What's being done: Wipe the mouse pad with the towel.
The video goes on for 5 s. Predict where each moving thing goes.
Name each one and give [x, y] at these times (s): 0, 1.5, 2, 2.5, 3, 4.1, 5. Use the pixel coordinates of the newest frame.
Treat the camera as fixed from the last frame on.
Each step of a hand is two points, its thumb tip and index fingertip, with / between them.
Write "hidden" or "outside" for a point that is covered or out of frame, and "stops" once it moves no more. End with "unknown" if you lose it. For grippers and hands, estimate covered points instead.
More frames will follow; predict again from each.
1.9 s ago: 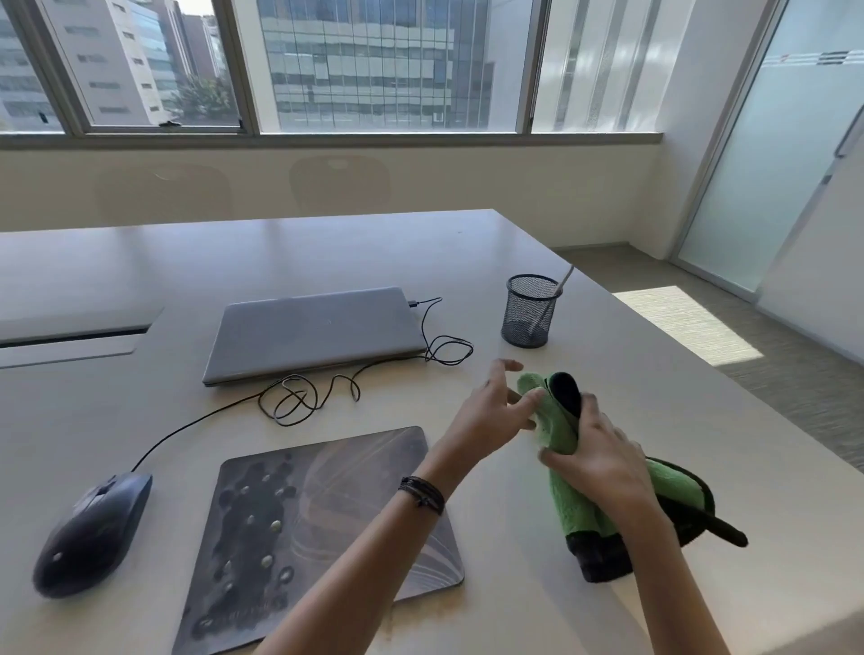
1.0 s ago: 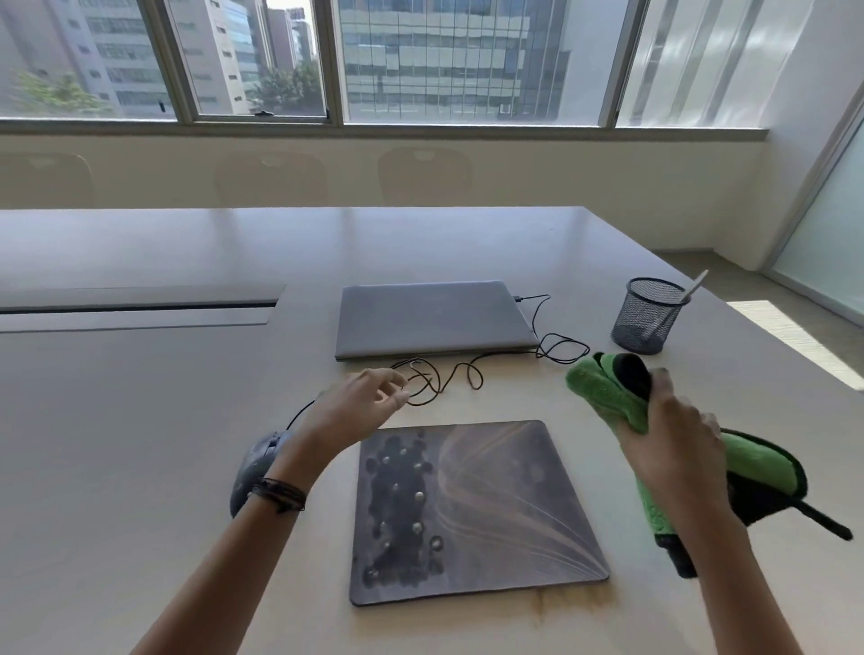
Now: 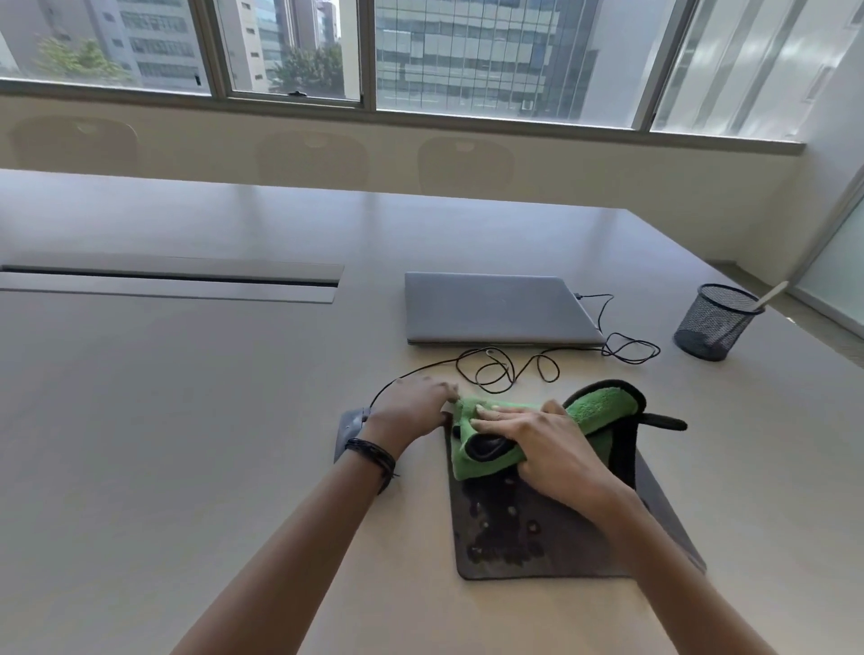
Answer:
green towel with black trim: [556, 432] [559, 435] [568, 447] [559, 446] [583, 460] [543, 502] [567, 489]
left hand: [454, 410]/[461, 390] [449, 411]/[461, 399] [451, 411]/[460, 393] [452, 410]/[461, 394] [463, 418]/[461, 393] [463, 420]/[460, 396] [468, 469]/[473, 421]
right hand: [524, 452]/[465, 406] [511, 437]/[465, 386] [568, 451]/[498, 422] [507, 462]/[453, 424] [519, 465]/[489, 418] [524, 534]/[479, 518] [559, 507]/[505, 495]

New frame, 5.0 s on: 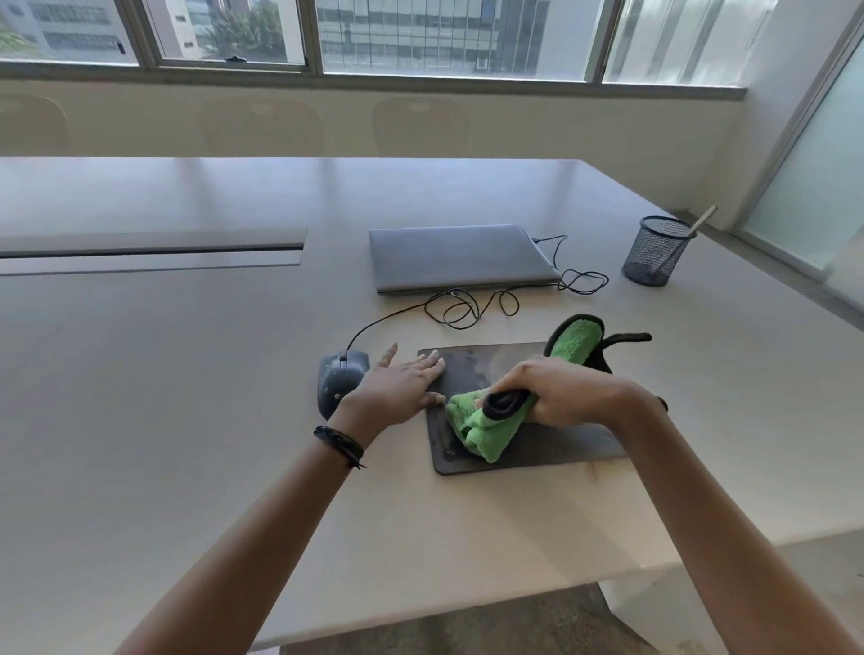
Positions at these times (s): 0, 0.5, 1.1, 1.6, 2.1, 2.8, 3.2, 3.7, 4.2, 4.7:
green towel with black trim: [527, 392] [511, 395] [589, 360] [523, 386] [603, 385] [505, 398] [598, 398] [499, 387] [594, 385] [563, 379]
left hand: [442, 392]/[444, 353] [434, 388]/[445, 353] [457, 414]/[446, 355] [459, 418]/[449, 351] [458, 420]/[446, 356] [456, 417]/[452, 356] [459, 421]/[444, 358] [468, 435]/[445, 362] stops
right hand: [521, 407]/[474, 404] [519, 406]/[458, 404] [552, 348]/[515, 319] [457, 359]/[478, 335] [551, 347]/[568, 322] [472, 358]/[480, 341] [552, 356]/[564, 340] [451, 351]/[463, 333] [541, 345]/[559, 329] [510, 336]/[515, 324]

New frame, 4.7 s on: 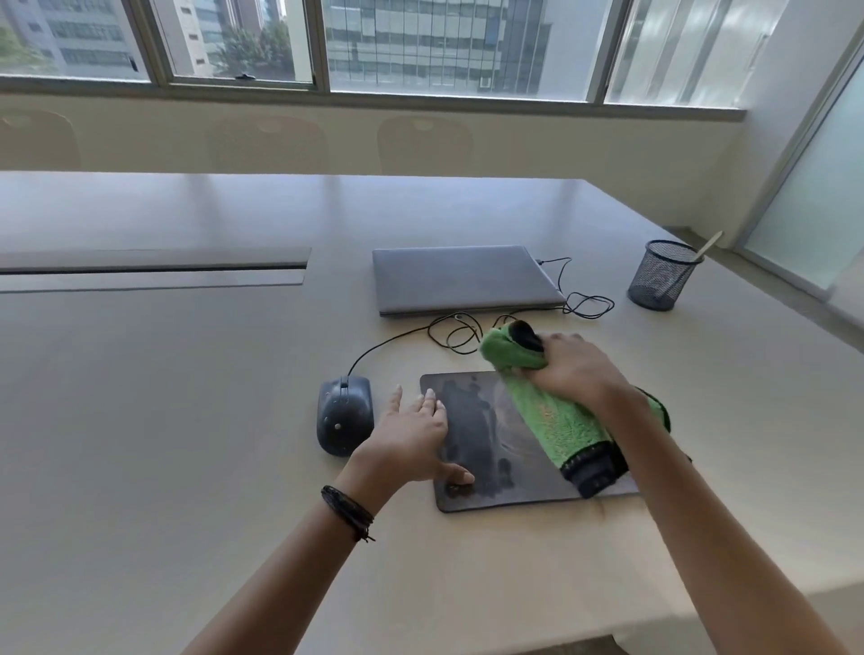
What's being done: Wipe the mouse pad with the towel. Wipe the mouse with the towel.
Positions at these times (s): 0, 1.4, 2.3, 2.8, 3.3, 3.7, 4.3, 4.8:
green towel with black trim: [570, 409] [490, 425] [626, 402] [491, 370] [408, 324] [388, 334] [398, 366] [396, 373]
left hand: [472, 472]/[441, 393] [473, 469]/[447, 389] [465, 457]/[448, 411] [367, 428]/[328, 361] [361, 462]/[310, 386] [357, 453]/[317, 373] [356, 456]/[328, 380] [359, 454]/[330, 379]
right hand: [515, 364]/[520, 351] [453, 375]/[466, 363] [577, 357]/[599, 344] [451, 335]/[448, 322] [354, 341]/[337, 339] [331, 352]/[315, 356] [340, 382]/[322, 386] [347, 394]/[296, 395]

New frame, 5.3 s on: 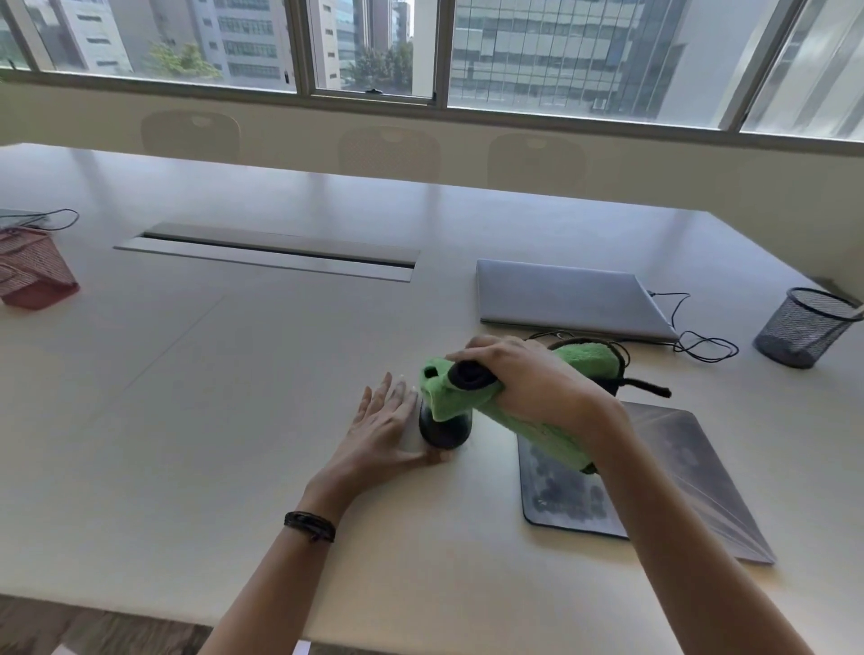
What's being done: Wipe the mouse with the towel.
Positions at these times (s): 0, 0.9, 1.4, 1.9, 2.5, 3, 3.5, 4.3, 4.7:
green towel with black trim: [529, 398] [511, 404] [522, 383] [517, 417] [552, 422] [525, 403] [546, 412] [539, 422] [559, 411]
left hand: [449, 452]/[417, 377] [421, 390]/[429, 361] [446, 425]/[449, 374] [445, 432]/[442, 369] [442, 440]/[439, 372] [441, 441]/[451, 379] [430, 408]/[437, 376] [433, 405]/[443, 376] [437, 406]/[447, 371]
right hand: [480, 391]/[437, 363] [481, 419]/[425, 404] [502, 350]/[481, 330] [497, 379]/[482, 366] [521, 393]/[487, 373] [489, 392]/[460, 389] [508, 394]/[475, 381] [483, 439]/[433, 446] [521, 412]/[449, 397]

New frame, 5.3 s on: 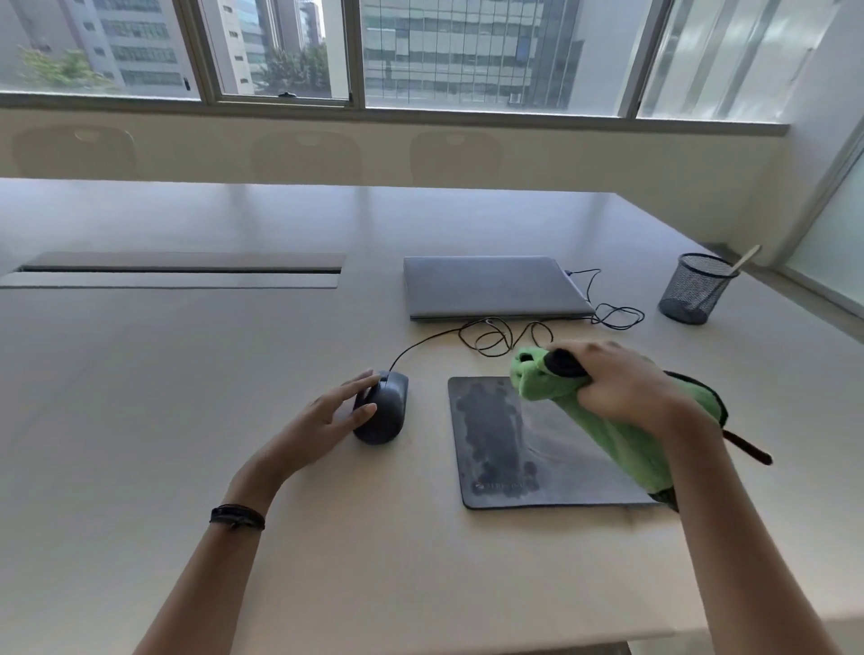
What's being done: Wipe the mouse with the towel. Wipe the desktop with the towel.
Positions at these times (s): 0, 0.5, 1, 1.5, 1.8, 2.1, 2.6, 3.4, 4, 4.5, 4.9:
green towel with black trim: [624, 419] [797, 460] [798, 441] [767, 427] [778, 429] [778, 429] [782, 429] [795, 429] [801, 438] stops
gray patterned mouse pad: [556, 439] [556, 439] [556, 439] [556, 439] [556, 439] [556, 439] [556, 439] [556, 439] [556, 439] [565, 435] [560, 398]
left hand: [372, 408]/[380, 374] [382, 401]/[401, 378] [471, 404]/[476, 378] [482, 411]/[489, 383] [518, 440]/[505, 410] [501, 453]/[485, 414] [488, 436]/[479, 406] [485, 434]/[477, 408] [469, 414]/[465, 404] [470, 421]/[480, 388] [469, 384]/[470, 360]
right hand: [571, 388]/[532, 352] [727, 403]/[724, 387] [733, 385]/[762, 356] [733, 376]/[771, 346] [693, 382]/[687, 346] [631, 415]/[625, 398] [701, 405]/[718, 375] [763, 388]/[770, 376] [640, 410]/[628, 412] [634, 403]/[622, 395] [625, 368]/[614, 363]

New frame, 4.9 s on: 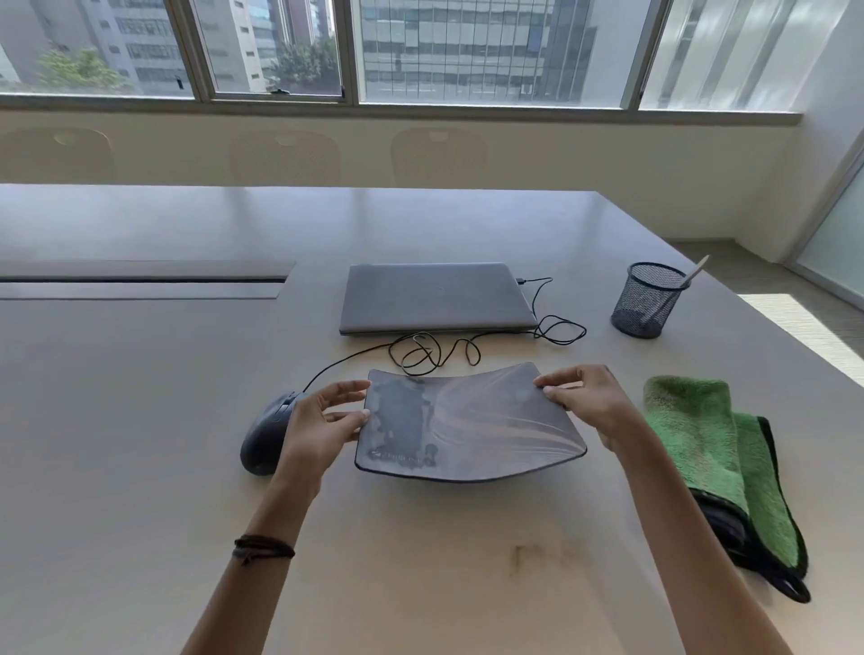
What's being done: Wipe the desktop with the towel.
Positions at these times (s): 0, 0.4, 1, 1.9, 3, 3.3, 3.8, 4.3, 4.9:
green towel with black trim: [721, 475] [721, 475] [721, 475] [710, 467] [537, 431] [448, 424] [378, 400] [317, 402] [301, 436]
gray patterned mouse pad: [464, 425] [456, 396] [448, 385] stops
black wired mouse: [273, 434] [273, 434] [273, 434] [291, 424] [288, 426] [290, 422] [269, 388] [249, 354] [270, 378]
left hand: [368, 410]/[370, 385] [366, 389]/[373, 369] [366, 383]/[376, 368] [326, 416]/[325, 393] [308, 426]/[291, 391] [309, 426]/[279, 385] [277, 389]/[247, 344] [252, 344]/[232, 314] [275, 374]/[257, 338]
right hand: [546, 391]/[535, 385] [537, 374]/[524, 368] [551, 371]/[540, 358] [669, 423]/[755, 422] [502, 415]/[528, 376] [409, 401]/[436, 370] [358, 414]/[341, 367] [311, 394]/[283, 389] [308, 443]/[258, 420]

